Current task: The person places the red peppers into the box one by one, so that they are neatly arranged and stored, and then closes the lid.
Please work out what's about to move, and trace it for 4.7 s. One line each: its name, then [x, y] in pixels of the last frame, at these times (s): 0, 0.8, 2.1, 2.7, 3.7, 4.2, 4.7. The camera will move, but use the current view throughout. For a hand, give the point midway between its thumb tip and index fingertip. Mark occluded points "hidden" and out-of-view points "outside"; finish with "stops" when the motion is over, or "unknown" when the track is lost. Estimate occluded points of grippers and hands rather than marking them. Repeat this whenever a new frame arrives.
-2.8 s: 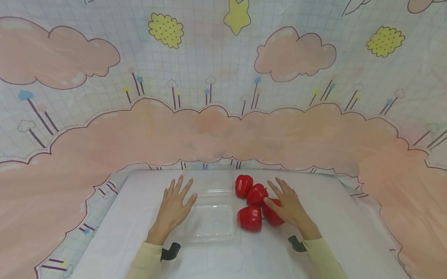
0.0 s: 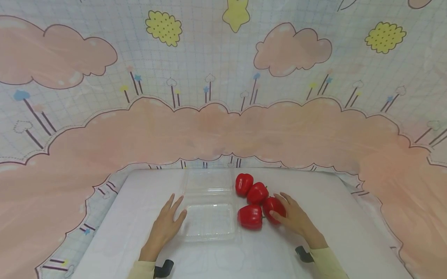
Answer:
red bell pepper: [275, 211] [275, 211] [275, 210] [276, 208] [277, 204] [276, 202] [275, 199]

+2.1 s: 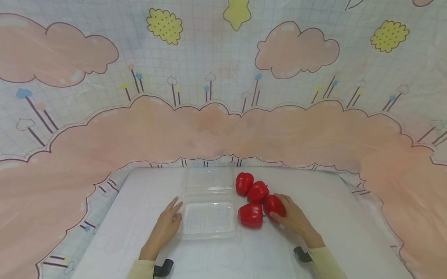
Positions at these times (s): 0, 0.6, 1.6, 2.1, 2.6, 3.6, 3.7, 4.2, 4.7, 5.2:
red bell pepper: [275, 208] [277, 207] [278, 203] [277, 200] [275, 198] [268, 195] [268, 196] [265, 194] [263, 195] [262, 195]
right hand: [268, 205] [269, 204] [271, 200] [270, 199] [268, 197] [261, 193] stops

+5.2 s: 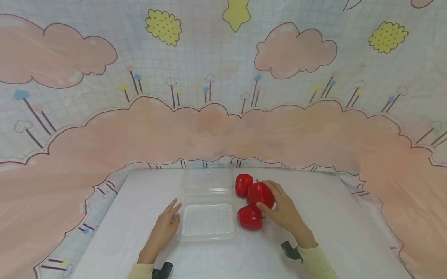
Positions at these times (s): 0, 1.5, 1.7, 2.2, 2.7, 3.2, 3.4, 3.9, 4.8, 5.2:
red bell pepper: [261, 196] [257, 198] [256, 198] [255, 198] [253, 198] [251, 198] [250, 198] [247, 198] [241, 199] [238, 197]
right hand: [255, 194] [250, 196] [250, 196] [248, 196] [246, 197] [244, 197] [243, 197] [240, 196] [235, 197] [233, 196]

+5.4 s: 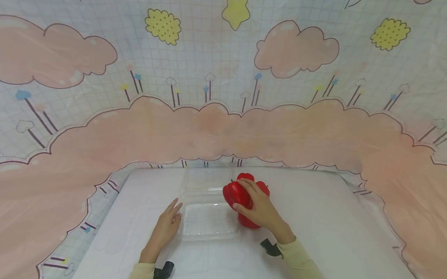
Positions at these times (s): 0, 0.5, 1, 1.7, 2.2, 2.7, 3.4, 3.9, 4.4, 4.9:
red bell pepper: [237, 196] [233, 196] [232, 198] [229, 200] [225, 202] [222, 205] [217, 210] [214, 210] [212, 211] [208, 210]
right hand: [231, 195] [228, 195] [226, 197] [223, 199] [218, 201] [216, 204] [211, 208] [208, 210] [205, 210] [201, 210]

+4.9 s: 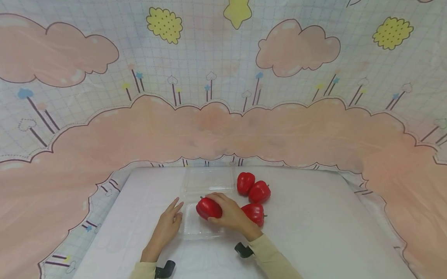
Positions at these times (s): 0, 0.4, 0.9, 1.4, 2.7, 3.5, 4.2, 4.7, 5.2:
red bell pepper: [209, 209] [206, 209] [201, 207] [199, 206] stops
right hand: [202, 209] [199, 208] [195, 206] [194, 206] [192, 206] [194, 204] [194, 203] [193, 199] [193, 199]

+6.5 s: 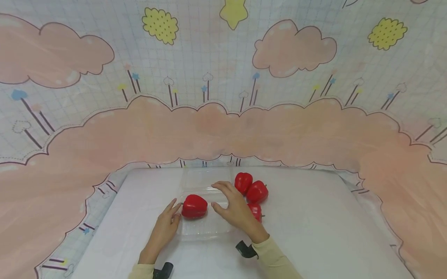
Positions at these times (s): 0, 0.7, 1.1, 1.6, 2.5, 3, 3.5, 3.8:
right hand: [207, 196] [221, 190] [225, 190] [232, 190] [245, 190] [250, 191] [253, 193] [254, 196]

